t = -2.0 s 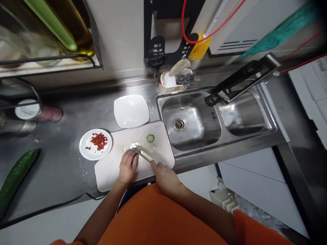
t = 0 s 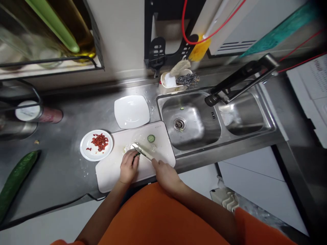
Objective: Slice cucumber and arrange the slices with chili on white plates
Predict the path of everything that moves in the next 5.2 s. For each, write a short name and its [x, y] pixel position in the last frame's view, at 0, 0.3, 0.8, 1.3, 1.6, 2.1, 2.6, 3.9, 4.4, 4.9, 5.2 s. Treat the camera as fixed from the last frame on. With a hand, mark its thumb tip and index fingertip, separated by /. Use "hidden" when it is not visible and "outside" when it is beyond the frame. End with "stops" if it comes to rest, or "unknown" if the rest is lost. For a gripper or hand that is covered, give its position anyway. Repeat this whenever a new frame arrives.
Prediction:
kitchen knife with black handle: [149, 157] [149, 160] [149, 160] [147, 158] [145, 155] [145, 152] [150, 160] [146, 157] [143, 152] [150, 150] [149, 160]
right hand: [160, 167]/[154, 164] [162, 171]/[156, 168] [161, 171]/[156, 168] [158, 168]/[154, 165] [155, 164]/[150, 163] [155, 161]/[149, 158] [161, 171]/[156, 168] [157, 168]/[152, 165] [153, 161]/[148, 161] [159, 163]/[152, 158] [160, 171]/[154, 167]

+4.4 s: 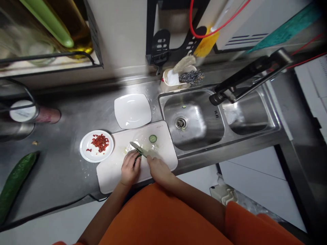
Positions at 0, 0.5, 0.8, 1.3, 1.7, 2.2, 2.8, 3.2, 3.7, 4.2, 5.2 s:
kitchen knife with black handle: [145, 153] [152, 151] [150, 161] [164, 155] [166, 155] [166, 154] [162, 158] [153, 157] [152, 162] [151, 162] [150, 160]
short cut cucumber piece: [135, 159] [136, 159] [135, 160] [134, 166] [132, 172] [130, 179] [130, 179] [135, 161] stops
round cucumber slice: hidden hidden hidden [152, 146] [152, 142] [152, 138] hidden hidden hidden hidden hidden
round cucumber slice: hidden hidden hidden [156, 152] [159, 153] [161, 145] [155, 137] stops
left hand: [139, 158]/[140, 153] [139, 159]/[139, 153] [139, 159]/[139, 154] [150, 151]/[148, 147] [153, 139]/[150, 140] [156, 141]/[152, 137] [151, 137]/[148, 135] [139, 159]/[139, 155] stops
right hand: [155, 162]/[150, 161] [161, 164]/[154, 159] [163, 173]/[156, 169] [170, 158]/[166, 155] [171, 159]/[169, 157] [171, 157]/[169, 156] [171, 163]/[166, 161] [162, 169]/[158, 167] [164, 176]/[156, 170] [164, 178]/[157, 170] [162, 174]/[155, 169]

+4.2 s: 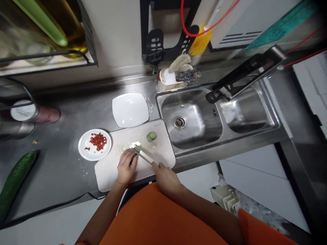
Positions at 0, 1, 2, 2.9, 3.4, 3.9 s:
kitchen knife with black handle: [149, 160] [147, 158] [142, 152] [148, 159] [148, 159] [146, 157]
right hand: [161, 176]/[154, 168] [159, 171]/[153, 167] [152, 162]/[147, 160] [161, 172]/[154, 169] [159, 174]/[153, 169] [158, 170]/[152, 167]

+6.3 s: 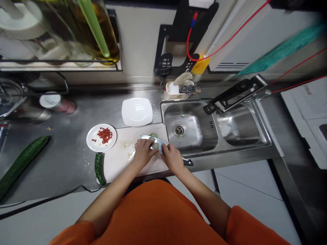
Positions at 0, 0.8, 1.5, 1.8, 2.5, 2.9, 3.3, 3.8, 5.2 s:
kitchen knife with black handle: [162, 144] [167, 163] [153, 158] [150, 157] [145, 160] [144, 159] [149, 165] [157, 161] [157, 161]
round cucumber slice: hidden hidden [134, 148] [134, 147] [134, 147] [134, 147] [134, 147] [121, 148] [118, 149]
left hand: [156, 149]/[153, 143] [154, 139]/[153, 139] [133, 150]/[131, 144] [133, 150]/[132, 147] [133, 150]/[131, 145] [133, 150]/[131, 146] [133, 150]/[131, 146] [119, 151]/[119, 149] [137, 141]/[139, 140]
right hand: [165, 152]/[163, 147] [173, 171]/[170, 164] [158, 163]/[156, 162] [157, 163]/[153, 158] [152, 165]/[148, 161] [151, 164]/[146, 161] [159, 173]/[153, 167] [166, 171]/[160, 164] [166, 170]/[160, 164]

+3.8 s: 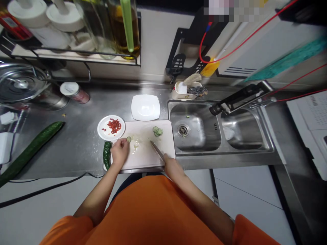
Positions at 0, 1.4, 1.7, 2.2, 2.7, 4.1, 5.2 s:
kitchen knife with black handle: [161, 155] [161, 155] [161, 154] [154, 155] [152, 156] [157, 159] [161, 159]
round cucumber slice: hidden [147, 133] [142, 142] [141, 142] [141, 142] [126, 140] [125, 140]
left hand: [127, 142]/[126, 140] [144, 135]/[145, 134] [137, 142]/[140, 141] [139, 144]/[140, 140] [140, 144]/[140, 140] [122, 141]/[122, 140] [160, 131]/[161, 128]
right hand: [170, 165]/[164, 158] [170, 164]/[164, 158] [170, 163]/[164, 156] [162, 162]/[157, 157] [159, 160]/[155, 156] [168, 170]/[161, 163] [171, 167]/[165, 163]

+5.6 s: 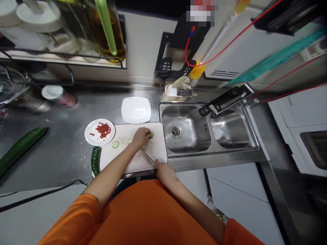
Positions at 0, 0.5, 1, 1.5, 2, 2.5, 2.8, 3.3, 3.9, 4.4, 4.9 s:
kitchen knife with black handle: [153, 161] [151, 160] [145, 157] [143, 154] [142, 155] [149, 161] stops
round cucumber slice: [151, 135] [133, 144] [133, 143] [133, 142] [133, 142] [133, 143] [120, 143] [115, 145] stops
round cucumber slice: hidden [150, 134] [150, 134] [150, 134] [150, 134] [150, 134] [150, 134] [150, 134] [150, 134] [150, 135] [134, 143]
left hand: [149, 134]/[151, 134] [133, 140]/[135, 141] [132, 145]/[131, 142] [131, 144]/[131, 141] [131, 144]/[131, 141] [130, 143]/[130, 141] [118, 144]/[118, 143] [113, 146]/[112, 143] [148, 134]/[149, 130] [147, 135]/[149, 134] [133, 140]/[136, 141]
right hand: [162, 170]/[156, 164] [160, 168]/[155, 164] [151, 162]/[148, 156] [149, 160]/[145, 157] [148, 162]/[145, 157] [159, 171]/[153, 165] [159, 171]/[153, 165] [159, 170]/[153, 164] [159, 169]/[153, 164] stops

